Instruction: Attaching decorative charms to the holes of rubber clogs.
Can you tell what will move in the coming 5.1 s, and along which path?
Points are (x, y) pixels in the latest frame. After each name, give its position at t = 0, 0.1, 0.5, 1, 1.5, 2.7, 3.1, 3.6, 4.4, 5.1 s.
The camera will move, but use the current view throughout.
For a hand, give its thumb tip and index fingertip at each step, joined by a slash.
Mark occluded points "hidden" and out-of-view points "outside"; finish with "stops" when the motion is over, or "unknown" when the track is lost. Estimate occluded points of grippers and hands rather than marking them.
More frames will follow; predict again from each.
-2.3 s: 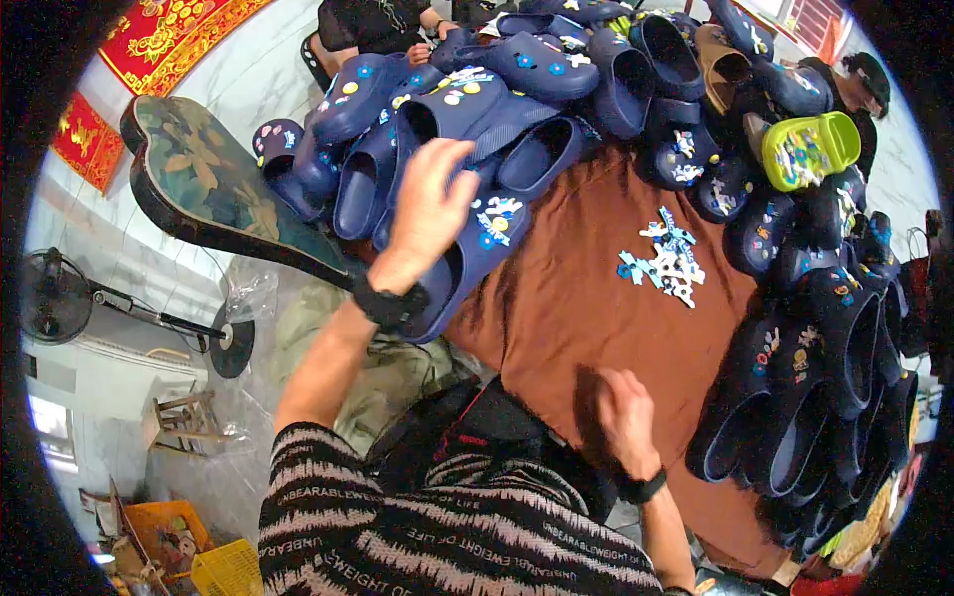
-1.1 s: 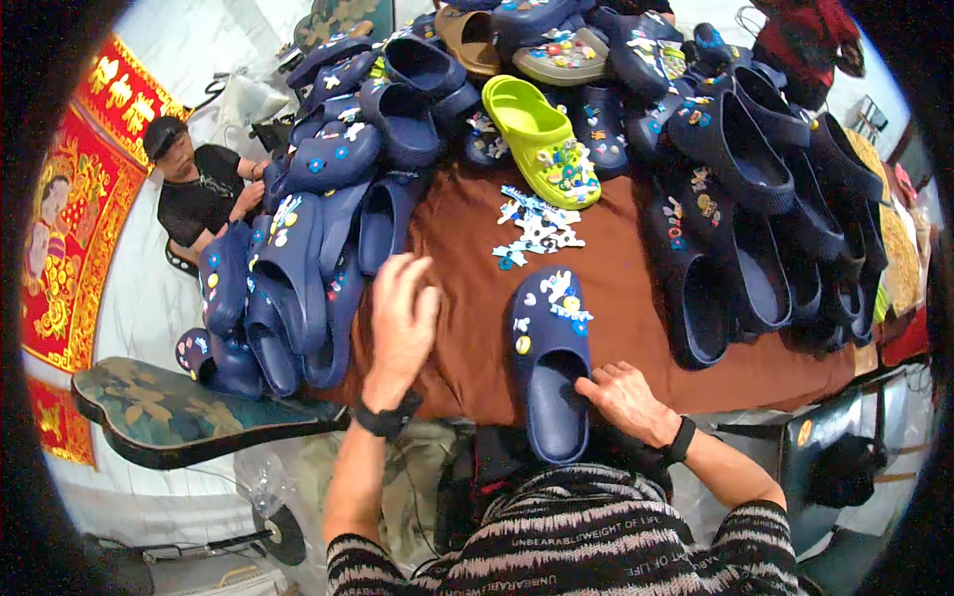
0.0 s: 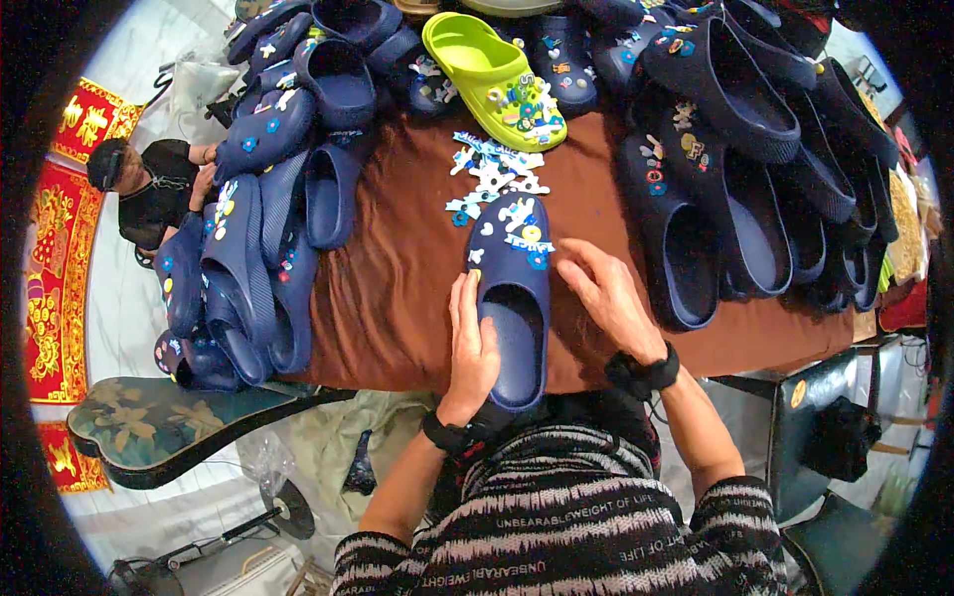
navy rubber clog: (510, 298) (511, 298) (497, 301) (498, 304) (497, 313) (503, 311) stops
blue and white lettering charm: (529, 244) (528, 244) (510, 246) (546, 188) hidden hidden hidden hidden hidden hidden
left hand: (486, 319)/(473, 273) (484, 322)/(473, 274) (473, 325)/(475, 272) (495, 288)/(482, 240) (536, 260)/(484, 197) stops
right hand: (568, 264)/(567, 250) (549, 255)/(557, 249) (518, 250)/(533, 268) (558, 192)/(576, 192) (510, 224)/(501, 205) (508, 219)/(511, 205) (497, 223)/(497, 194) (512, 218)/(523, 207) (526, 239)/(515, 233) (530, 218)/(536, 229)

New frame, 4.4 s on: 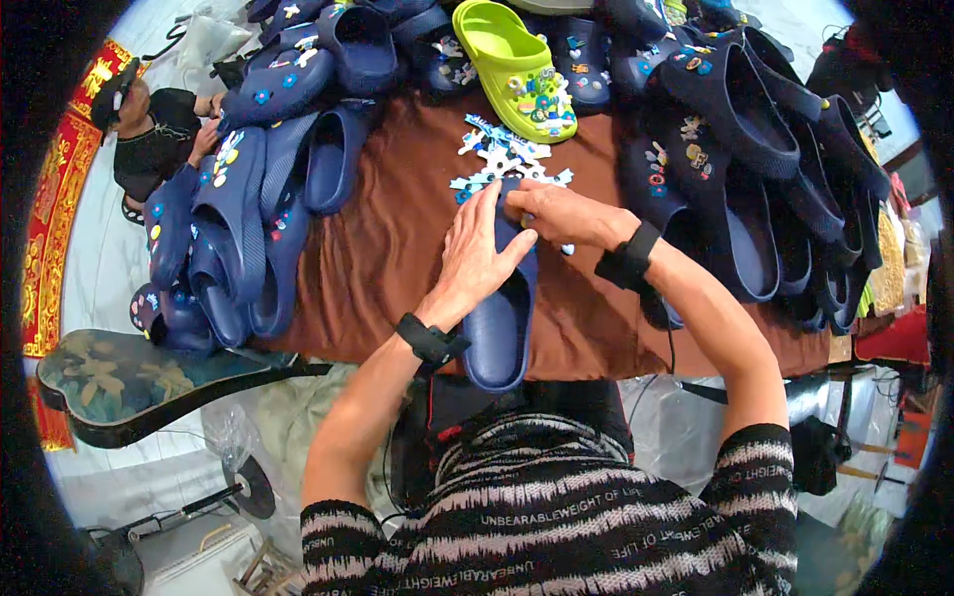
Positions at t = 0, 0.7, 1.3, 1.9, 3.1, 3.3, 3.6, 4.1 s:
navy rubber clog: (501, 287) (502, 288) (497, 284) (494, 284) (490, 287) (493, 285) (487, 284) (482, 283)
round yellow charm: hidden hidden (462, 257) (462, 257) hidden hidden hidden (443, 266)
right hand: (525, 223)/(515, 217) (531, 205)/(534, 217) (509, 212)/(512, 201) (507, 215)/(509, 201) (464, 213)/(473, 209) (461, 214)/(472, 205) (468, 203)/(473, 202) (464, 200)/(470, 201)

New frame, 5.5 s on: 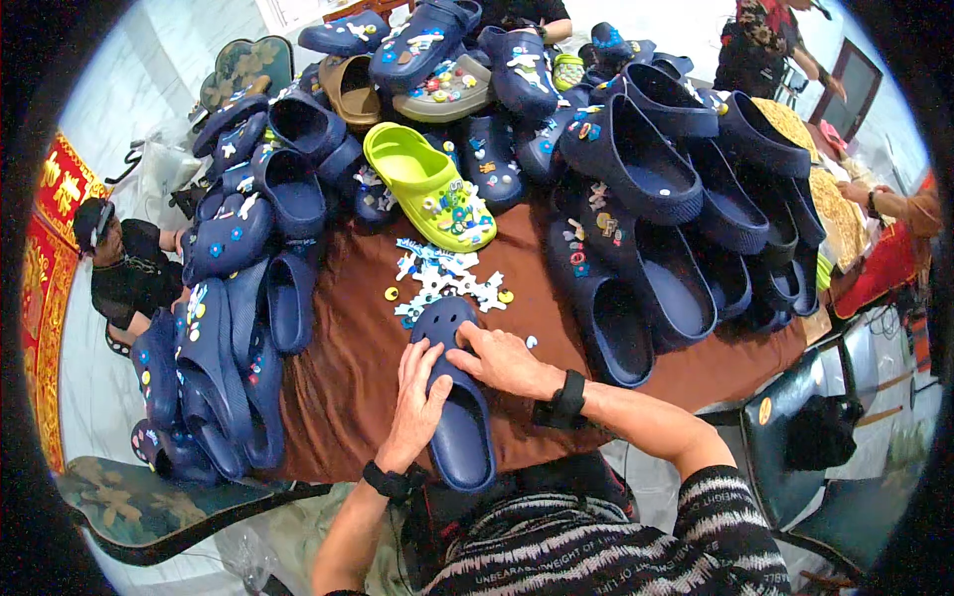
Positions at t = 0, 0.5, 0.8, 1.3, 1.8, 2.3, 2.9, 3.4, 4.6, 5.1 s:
navy rubber clog: (453, 393) (451, 394) (452, 394) (444, 414) (448, 401) (446, 403) stops
left hand: (449, 379)/(439, 349) (452, 381)/(438, 349) (444, 387)/(441, 352) (423, 412)/(431, 373) (426, 399)/(437, 362) (421, 404)/(435, 364) (454, 394)/(442, 369) (455, 394)/(437, 367) stops
right hand: (454, 352)/(463, 339) (483, 339)/(479, 341) (479, 295)/(479, 287) (460, 313)/(462, 310) (485, 324)/(473, 303) (482, 331)/(476, 313) (468, 267)/(465, 260) (459, 273)/(468, 271) (453, 326)/(456, 306) (445, 333)/(445, 320)

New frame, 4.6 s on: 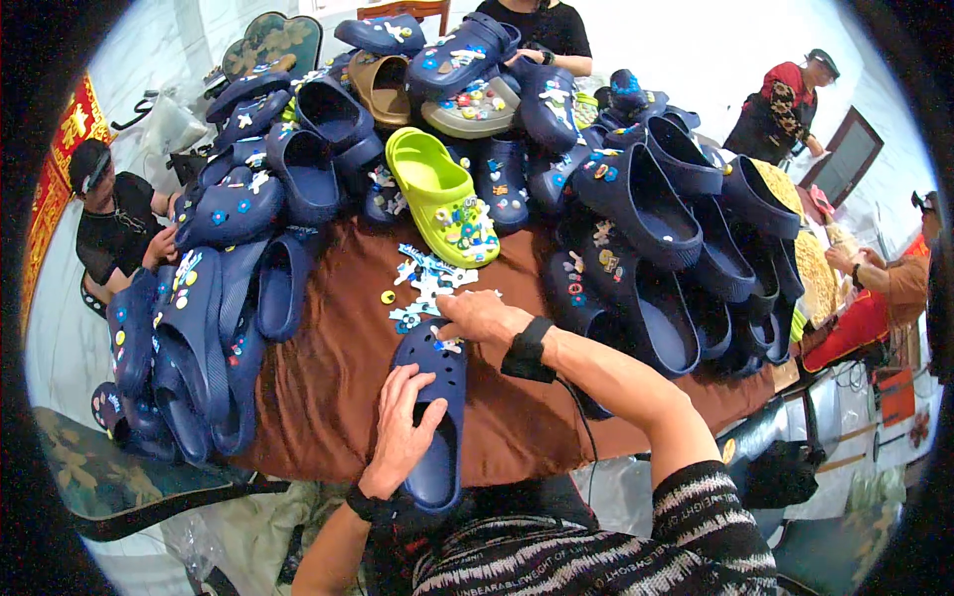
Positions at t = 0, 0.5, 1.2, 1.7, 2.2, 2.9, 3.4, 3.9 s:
blue flower charm: hidden hidden hidden hidden hidden hidden (470, 322) (451, 359)
right hand: (447, 337)/(452, 318) (440, 342)/(441, 330) (433, 337)/(441, 325) (446, 346)/(459, 335) (472, 306)/(473, 297) (480, 328)/(475, 319) (481, 323)/(481, 318) (459, 352)/(447, 350)

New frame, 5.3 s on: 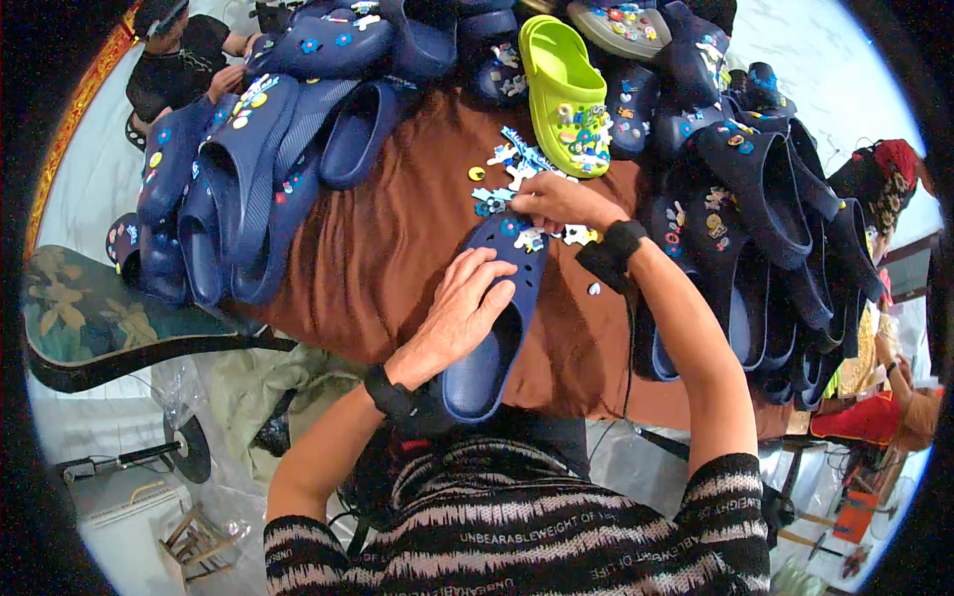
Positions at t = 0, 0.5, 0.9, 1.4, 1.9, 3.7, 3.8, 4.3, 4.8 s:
round yellow charm: (593, 235) hidden hidden hidden (541, 263) (532, 267) (533, 268) (503, 254) (537, 259)
right hand: (515, 218)/(526, 220) (513, 230)/(519, 220) (591, 225)/(594, 226) (596, 228)/(591, 218) (540, 262)/(539, 263) (535, 265)/(540, 267) (536, 265)/(543, 268) (507, 252)/(508, 249) (537, 263)/(532, 265)

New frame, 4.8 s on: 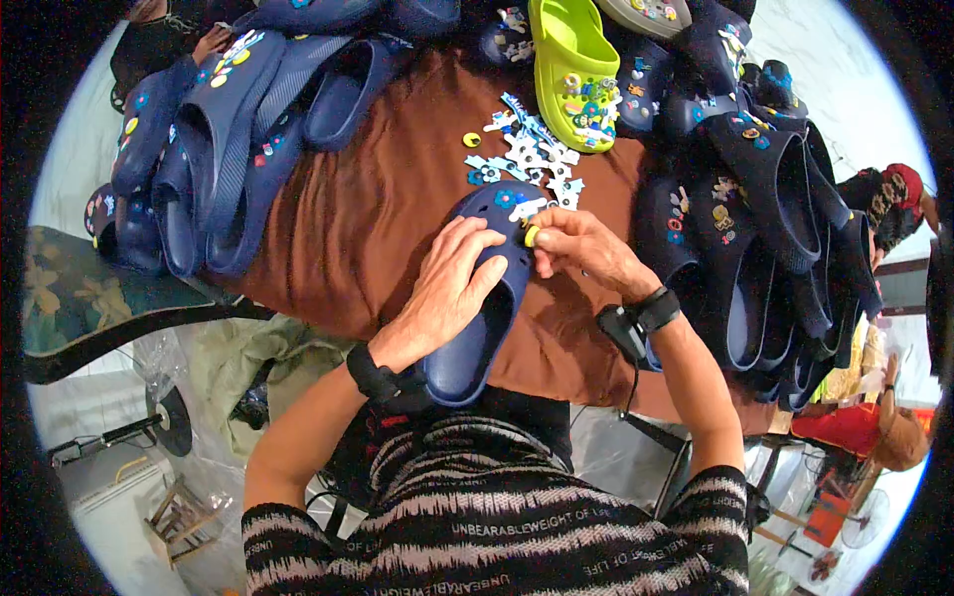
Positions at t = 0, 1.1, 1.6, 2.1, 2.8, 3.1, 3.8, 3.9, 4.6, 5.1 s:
round yellow charm: (531, 235) (539, 239) (527, 252) (531, 237) (518, 243) (519, 243) (522, 240) (526, 241) (511, 236) (492, 242)
right hand: (530, 239)/(524, 241) (551, 229)/(536, 221) (540, 257)/(533, 242) (535, 251)/(530, 234) (536, 263)/(533, 253) (528, 271)/(521, 253) (524, 248)/(525, 239) (525, 249)/(525, 240) (516, 242)/(507, 245) (500, 257)/(498, 251)

